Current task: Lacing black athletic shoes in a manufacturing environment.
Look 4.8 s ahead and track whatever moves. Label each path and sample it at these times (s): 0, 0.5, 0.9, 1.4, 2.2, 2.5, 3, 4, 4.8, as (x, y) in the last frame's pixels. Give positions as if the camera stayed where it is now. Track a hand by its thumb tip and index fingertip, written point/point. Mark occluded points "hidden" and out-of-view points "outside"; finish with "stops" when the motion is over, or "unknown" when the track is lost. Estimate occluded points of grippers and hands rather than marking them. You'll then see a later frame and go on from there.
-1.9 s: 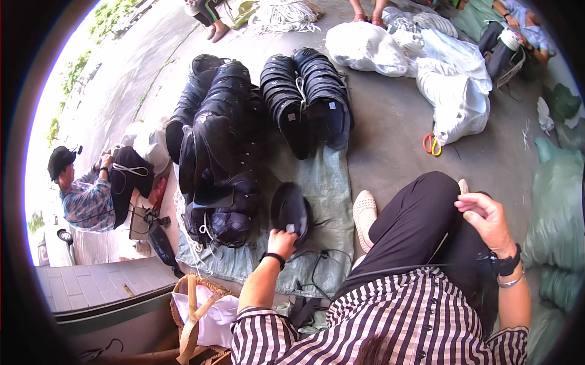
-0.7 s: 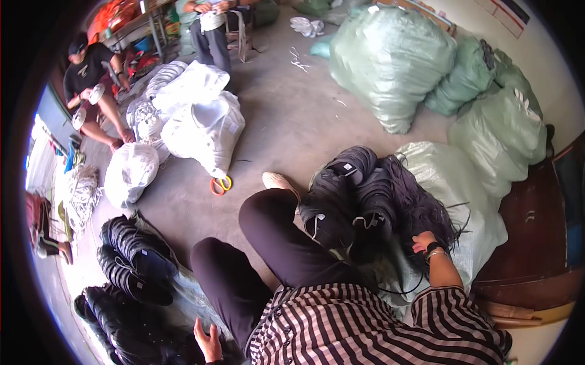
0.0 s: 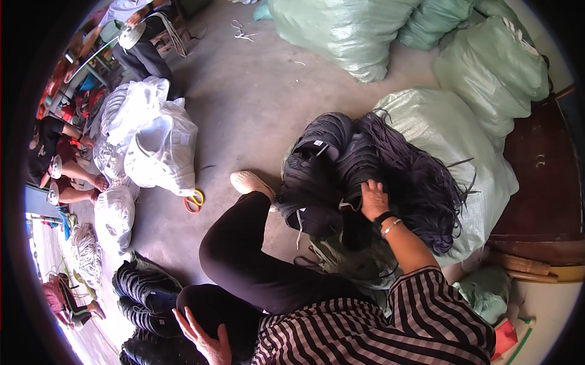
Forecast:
small stack of black shoe uppers: (359, 208) (364, 206) (360, 200) (234, 236) (194, 323) (194, 327) (201, 321) (208, 313) (211, 298)
left hand: (219, 330)/(187, 308) (220, 328)/(187, 308) (223, 327)/(189, 306) (193, 337)/(178, 301) (219, 325)/(195, 316) (174, 310)/(167, 293) (195, 298)/(171, 276) (214, 291)/(173, 277) (196, 298)/(165, 280)
right hand: (363, 201)/(362, 188) (370, 202)/(377, 185) (372, 195)/(374, 182) (265, 159)/(241, 99) (178, 277)/(168, 265) (201, 295)/(190, 275) (209, 282)/(199, 262) (219, 280)/(208, 268) (379, 278)/(382, 282)

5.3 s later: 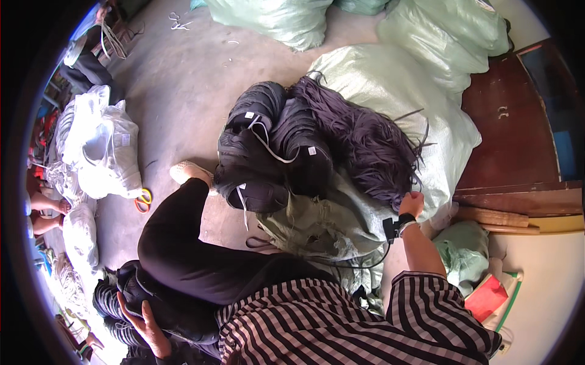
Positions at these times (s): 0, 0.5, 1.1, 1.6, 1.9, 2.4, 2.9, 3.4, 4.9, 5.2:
small stack of black shoe uppers: (165, 301) (161, 302) (159, 302) (161, 302) (167, 301) (169, 293) (169, 293) (166, 293) (143, 319) (143, 319)
small bundle of dark shoelaces: hidden hidden hidden hidden (292, 210) (304, 163) (246, 200) (161, 246) stops
single dark flat shoelace: hidden hidden hidden hidden hidden hidden (292, 174) (226, 211) (220, 278) (192, 346)
crumpled olive green woven sack: (315, 228) (315, 228) (316, 217) (304, 224) (321, 254) stops
left hand: (140, 302)/(119, 291) (133, 301)/(117, 289) (133, 302)/(117, 290) (138, 302)/(118, 291) (142, 299)/(119, 288) (152, 296)/(124, 285) (162, 294)/(124, 284) (158, 295)/(118, 285) (194, 361)/(185, 355) (175, 359)/(165, 325)
right hand: (404, 191)/(405, 192) (350, 266)/(349, 266) (337, 206)/(335, 206) (318, 223)/(318, 216) (310, 214)/(303, 207) (337, 174)/(324, 154) (307, 172)/(309, 169) (221, 141)/(217, 146) (262, 230)/(255, 237) (196, 344)/(196, 339)

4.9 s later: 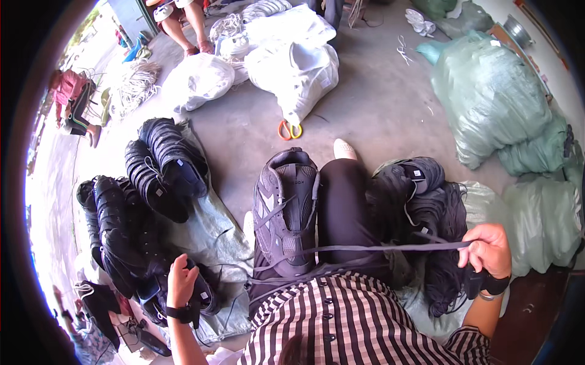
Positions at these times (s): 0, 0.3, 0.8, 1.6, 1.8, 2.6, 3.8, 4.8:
single dark flat shoelace: (384, 247) (351, 271) (347, 244) (343, 230) (330, 228) (308, 203) (310, 221) (311, 208)
left hand: (195, 266)/(191, 254) (330, 268)/(343, 237) (231, 257)/(234, 262) (276, 256)/(277, 259) (292, 259)/(290, 257) (295, 206)/(289, 166) (281, 200)/(279, 173) (296, 213)/(279, 172)
right hand: (462, 245)/(455, 245) (372, 272)/(365, 269) (484, 205)/(484, 206) (413, 201)/(414, 202) (371, 211)/(368, 195) (316, 183)/(312, 188) (319, 209)/(316, 208) (311, 181)/(312, 180)

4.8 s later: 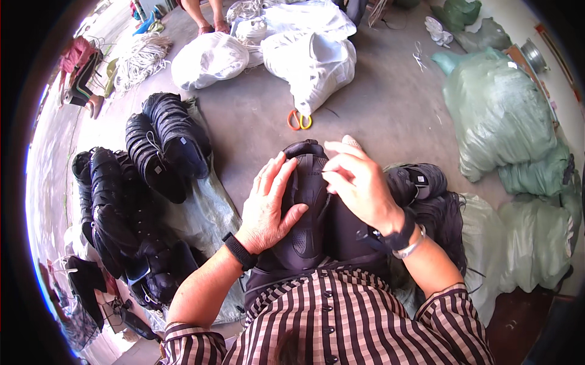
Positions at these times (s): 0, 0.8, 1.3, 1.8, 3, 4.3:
single dark flat shoelace: (324, 201) (320, 213) (323, 209) (313, 224) (311, 217) (305, 218)
left hand: (307, 205)/(295, 160) (297, 227)/(285, 185) (288, 236)/(290, 204) (283, 228)/(297, 206) (296, 217)/(287, 203) (286, 225)/(291, 208)
right hand: (327, 174)/(328, 173) (322, 175)/(324, 174) (300, 161)/(301, 161) (327, 217)/(327, 216) (321, 216)/(323, 216) (313, 218)/(314, 217)

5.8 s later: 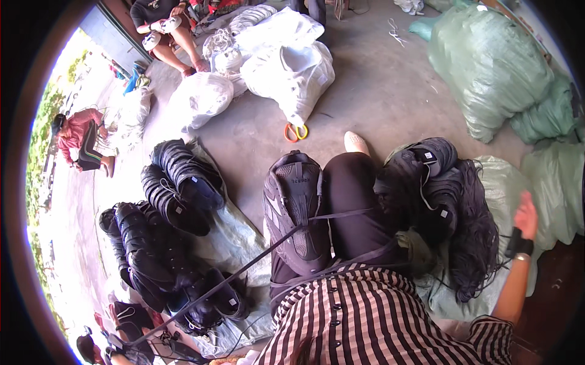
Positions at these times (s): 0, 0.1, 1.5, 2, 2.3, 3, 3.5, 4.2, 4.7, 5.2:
single dark flat shoelace: (305, 222) (303, 221) (303, 226) (317, 220) (320, 220) (316, 222) (319, 220) (321, 222) (319, 218) (326, 221)
left hand: (121, 281)/(125, 272) (117, 285)/(121, 277) (158, 224)/(163, 218) (311, 209)/(310, 205) (308, 218)/(306, 215) (306, 220)/(308, 213) (309, 222)/(309, 217) (314, 228)/(312, 221) (309, 218)/(311, 211) (314, 221)/(313, 217)
right hand: (535, 213)/(534, 203) (441, 192)/(429, 179) (482, 216)/(485, 209) (324, 221)/(326, 218) (329, 223)/(329, 220) (323, 224)/(323, 225) (323, 222)/(324, 224) (319, 227)/(323, 224) (327, 230)/(317, 218) (324, 227)/(325, 222)

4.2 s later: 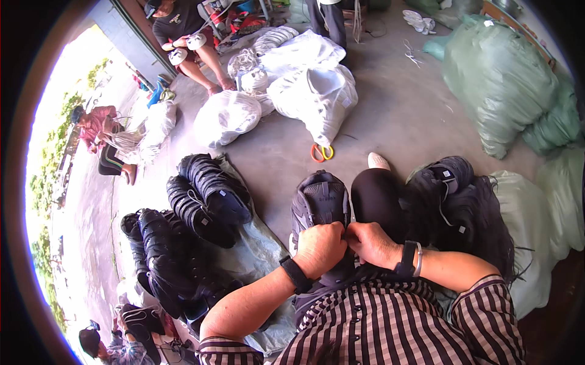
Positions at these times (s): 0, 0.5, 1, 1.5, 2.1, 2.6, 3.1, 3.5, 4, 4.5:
small stack of black shoe uppers: (322, 219) (321, 221) (322, 227) (322, 226) (318, 222) (313, 222) (317, 224) stops
single dark flat shoelace: (346, 236) (344, 233) (350, 235) (353, 236) (358, 221) (347, 221) (363, 213) (363, 212) (385, 204) (336, 240)
left hand: (340, 242)/(337, 236) (335, 232)/(337, 226) (340, 236)/(339, 232) (338, 239)/(339, 234) (345, 224)/(339, 218) (353, 231)/(343, 216) (355, 228)/(351, 212) (355, 222)/(349, 207) (341, 223)/(343, 217) (306, 246)/(312, 239)
right hand: (345, 241)/(348, 239) (352, 244)/(342, 233) (349, 241)/(349, 236) (352, 243)/(353, 238) (349, 224)/(350, 221) (348, 223)/(342, 223) (360, 223)/(355, 222) (362, 219)/(354, 221) (447, 143)/(442, 153) (357, 200)/(351, 203)

